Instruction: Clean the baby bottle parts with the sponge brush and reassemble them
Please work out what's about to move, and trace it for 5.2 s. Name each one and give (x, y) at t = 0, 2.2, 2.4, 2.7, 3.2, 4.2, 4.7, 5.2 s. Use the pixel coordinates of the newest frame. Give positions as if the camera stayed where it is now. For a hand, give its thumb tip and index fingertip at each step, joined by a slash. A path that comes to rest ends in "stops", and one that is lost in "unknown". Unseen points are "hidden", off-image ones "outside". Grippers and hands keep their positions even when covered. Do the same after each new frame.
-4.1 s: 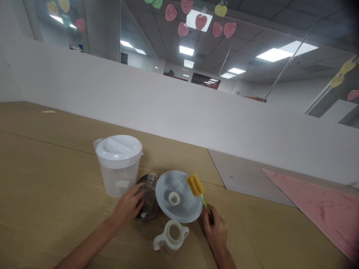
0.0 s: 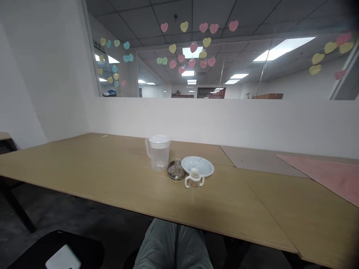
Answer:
yellow sponge brush with green handle: hidden hidden (322, 213) (276, 184) (245, 174) (219, 168) stops

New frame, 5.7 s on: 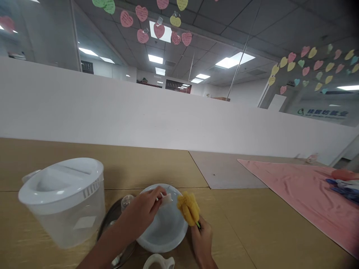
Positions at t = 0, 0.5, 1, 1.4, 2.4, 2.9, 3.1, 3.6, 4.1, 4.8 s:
yellow sponge brush with green handle: (190, 211) (188, 203) (179, 209) (183, 206) (182, 207) (181, 208) (181, 209) (179, 208) (180, 209) (186, 195)
white screw collar ring: (165, 199) (164, 206) (129, 194) (119, 222) (115, 225) (116, 225) (117, 225) (113, 227) stops
clear baby bottle with white handles: (157, 264) (157, 264) (157, 264) (157, 264) (157, 264) (157, 264) (157, 264) (157, 264) outside outside
left hand: (160, 199)/(166, 198) (161, 209)/(165, 208) (131, 203)/(132, 194) (117, 229)/(121, 215) (108, 236)/(118, 210) (111, 233)/(119, 212) (108, 235)/(117, 216) (129, 257)/(137, 230) outside/(160, 257) outside/(125, 261)
right hand: (191, 217)/(187, 220) (194, 212)/(191, 217) (192, 215)/(189, 216) (191, 215)/(190, 217) (191, 215)/(190, 218) (191, 216)/(189, 216) (191, 216)/(189, 217) (191, 216)/(189, 218) (191, 217)/(189, 216) (194, 221)/(193, 206)

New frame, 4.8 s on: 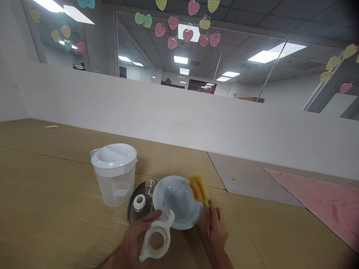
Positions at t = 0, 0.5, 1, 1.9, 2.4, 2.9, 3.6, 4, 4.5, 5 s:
yellow sponge brush with green handle: (201, 193) (162, 204) (162, 210) (205, 195) (200, 198) stops
clear baby bottle with white handles: (155, 239) (140, 203) (140, 205) (148, 206) (176, 253) (175, 246) stops
clear nipple with weighted straw: (143, 217) (143, 217) (143, 217) (143, 217) (143, 217) hidden hidden hidden (138, 198) (163, 181)
thin wire straw brush: (176, 192) (176, 192) (176, 192) (176, 192) (176, 192) (176, 192) (176, 192) (176, 192) (176, 192) (181, 199)
left hand: (155, 250)/(151, 221) (134, 205)/(144, 199) (138, 211)/(152, 211) (147, 211)/(149, 199) outside/(175, 234) (154, 222)/(154, 217) (150, 217)/(147, 221) (145, 212)/(147, 210) (139, 200)/(143, 195) (162, 187)/(163, 184)
right hand: (207, 213)/(207, 200) (192, 222)/(183, 212) (189, 225)/(180, 216) (215, 212)/(213, 205) (210, 212)/(207, 214) (208, 209)/(208, 210) (220, 253)/(216, 254) outside (197, 199)/(192, 195) (178, 192)/(174, 193)

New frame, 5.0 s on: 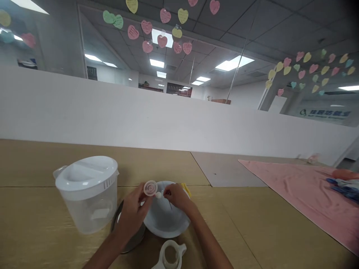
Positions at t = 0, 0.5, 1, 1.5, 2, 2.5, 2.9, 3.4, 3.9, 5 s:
clear nipple with weighted straw: (151, 189) (165, 187) (165, 187) (167, 184) (169, 184) (173, 192) (165, 186) (171, 190) (171, 188) (173, 189)
thin wire straw brush: (170, 203) (190, 165) (196, 162) (197, 165) (187, 163) (191, 178) (178, 178) (173, 183) stops
left hand: (150, 196)/(151, 192) (160, 189)/(164, 191) (163, 191)/(169, 190) (168, 188)/(169, 192) (170, 188)/(170, 194) (173, 193)/(177, 196) (168, 187)/(169, 193) (173, 189)/(175, 207) (173, 186)/(178, 190) (174, 189)/(180, 193)
right hand: (166, 197)/(163, 199) (175, 180)/(181, 160) (176, 179)/(177, 172) (177, 177)/(178, 175) (180, 171)/(180, 170) (205, 167)/(204, 161) (193, 167)/(192, 166) (173, 179)/(168, 177) (182, 177)/(177, 170) (179, 181)/(173, 176)

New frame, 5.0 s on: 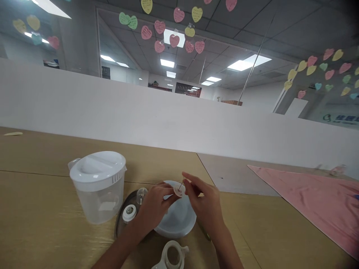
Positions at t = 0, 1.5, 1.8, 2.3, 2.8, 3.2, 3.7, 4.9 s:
white screw collar ring: (130, 213) (130, 213) (130, 213) (130, 213) (131, 211) (131, 211) (153, 200) (176, 212)
clear nipple with weighted straw: (179, 191) (165, 190) (164, 208) (182, 192) (192, 224) (194, 227) (187, 233) (177, 209)
thin wire straw brush: (181, 185) (238, 184) (195, 181) (184, 191) (167, 205) (167, 205) (167, 205) hidden
left hand: (180, 190)/(185, 195) (167, 189)/(170, 192) (164, 207)/(167, 215) (173, 194)/(178, 197) unknown
right hand: (185, 183)/(179, 178) (278, 176)/(281, 179) (200, 172)/(195, 171) (188, 182)/(180, 182) (183, 230)/(179, 212) (185, 237)/(180, 217) (179, 242)/(173, 219) (166, 213)/(173, 203)

